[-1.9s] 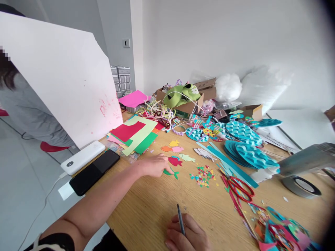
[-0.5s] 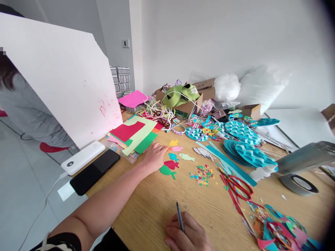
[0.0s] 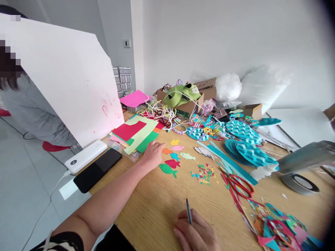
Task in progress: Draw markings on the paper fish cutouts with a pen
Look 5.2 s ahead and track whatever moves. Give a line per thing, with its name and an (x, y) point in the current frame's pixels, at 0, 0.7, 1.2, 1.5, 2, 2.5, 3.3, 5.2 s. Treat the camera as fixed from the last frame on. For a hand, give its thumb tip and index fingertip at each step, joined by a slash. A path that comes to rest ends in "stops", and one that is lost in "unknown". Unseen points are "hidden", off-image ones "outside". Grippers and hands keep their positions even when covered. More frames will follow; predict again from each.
black and clear pen: (189, 213) (223, 233) (227, 230) (229, 233) (236, 233) (238, 232) (199, 216) (230, 227)
left hand: (158, 151)/(165, 145) (159, 149)/(166, 141) (161, 148)/(167, 140) (161, 148)/(168, 142) (162, 151)/(170, 146) (161, 151)/(170, 146) (164, 155)/(172, 152) (171, 159)/(174, 155)
right hand: (178, 226)/(174, 226) (207, 208)/(204, 215) (212, 204)/(209, 210) (215, 206)/(211, 212) (218, 205)/(215, 209) (221, 203)/(218, 209) (194, 206)/(185, 197) unknown

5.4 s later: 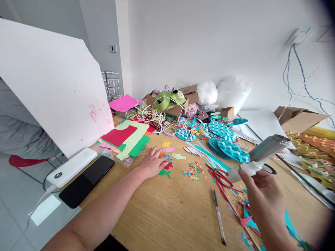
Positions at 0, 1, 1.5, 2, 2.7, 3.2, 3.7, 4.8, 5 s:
white glue bottle: (245, 171) (233, 178) (237, 176) (239, 178) (245, 178) (238, 178) (228, 178) (227, 179) (225, 180)
green paper fish: (164, 172) (164, 172) (164, 172) (164, 172) (167, 176) (170, 180) (172, 183) (170, 184) (170, 184)
red paper fish: (168, 166) (168, 166) (168, 166) (168, 166) (168, 166) (172, 168) (176, 168) stops
left hand: (167, 163)/(168, 160) (154, 155)/(162, 153) (164, 165)/(170, 162) (159, 162)/(166, 163) (160, 171)/(168, 173) (162, 171)/(170, 174) (163, 182)/(170, 185) (159, 162)/(163, 162) (162, 164)/(165, 164)
right hand: (239, 168)/(246, 169) (237, 183)/(234, 178) (243, 180)/(237, 181) (244, 182)/(245, 182) (249, 182)/(249, 180) (244, 182)/(242, 180) (237, 184)/(226, 176) (236, 184)/(226, 179) (234, 184)/(224, 179)

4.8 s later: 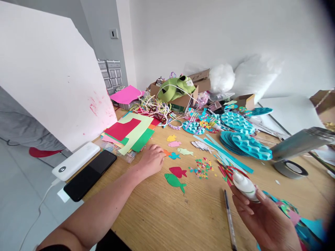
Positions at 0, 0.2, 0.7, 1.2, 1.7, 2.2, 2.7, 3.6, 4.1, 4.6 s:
white glue bottle: (245, 187) (244, 188) (241, 189) (243, 189) (244, 188) (242, 188) (246, 188) (269, 197) (263, 195) (264, 196)
green paper fish: (174, 181) (174, 181) (175, 181) (181, 186) stops
left hand: (163, 158)/(167, 158) (166, 160)/(169, 160) (167, 182)/(170, 176) (177, 188)/(177, 187) (169, 177)/(178, 186) (168, 173)/(178, 183) (161, 201)/(154, 186) (159, 160)/(167, 158) (166, 165)/(174, 164) (173, 183)/(180, 179)
right hand: (255, 189)/(242, 181) (253, 189)/(239, 181) (250, 194)/(243, 183) (254, 190)/(243, 180) (257, 192)/(243, 180) (255, 192)/(241, 179) (260, 192)/(246, 181) (280, 188)/(253, 181) (279, 187)/(248, 178) (278, 188)/(249, 177)

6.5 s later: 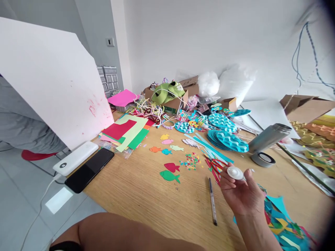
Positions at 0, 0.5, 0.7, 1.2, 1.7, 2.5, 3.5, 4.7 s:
white glue bottle: (236, 174) (234, 172) (234, 173) (228, 168) (219, 156) (193, 163) (209, 164) (201, 161)
green paper fish: (169, 176) (169, 176) (169, 176) (172, 177) (174, 178) (173, 177) (171, 178) (174, 183)
right hand: (246, 168)/(229, 164) (245, 169)/(228, 163) (244, 170)/(227, 164) (233, 168)/(230, 160) (225, 153)/(221, 154) (190, 160)/(193, 162) (205, 158)/(209, 160) (210, 157)/(204, 161)

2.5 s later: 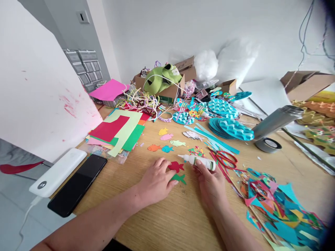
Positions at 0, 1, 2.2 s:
white glue bottle: (201, 162) (220, 162) (210, 160)
green paper fish: (178, 178) (176, 180) (180, 186)
left hand: (178, 181)/(176, 175) (178, 186)/(171, 188) (184, 192)/(185, 179)
right hand: (197, 160)/(200, 160) (216, 157)/(218, 158) (221, 155)/(213, 159)

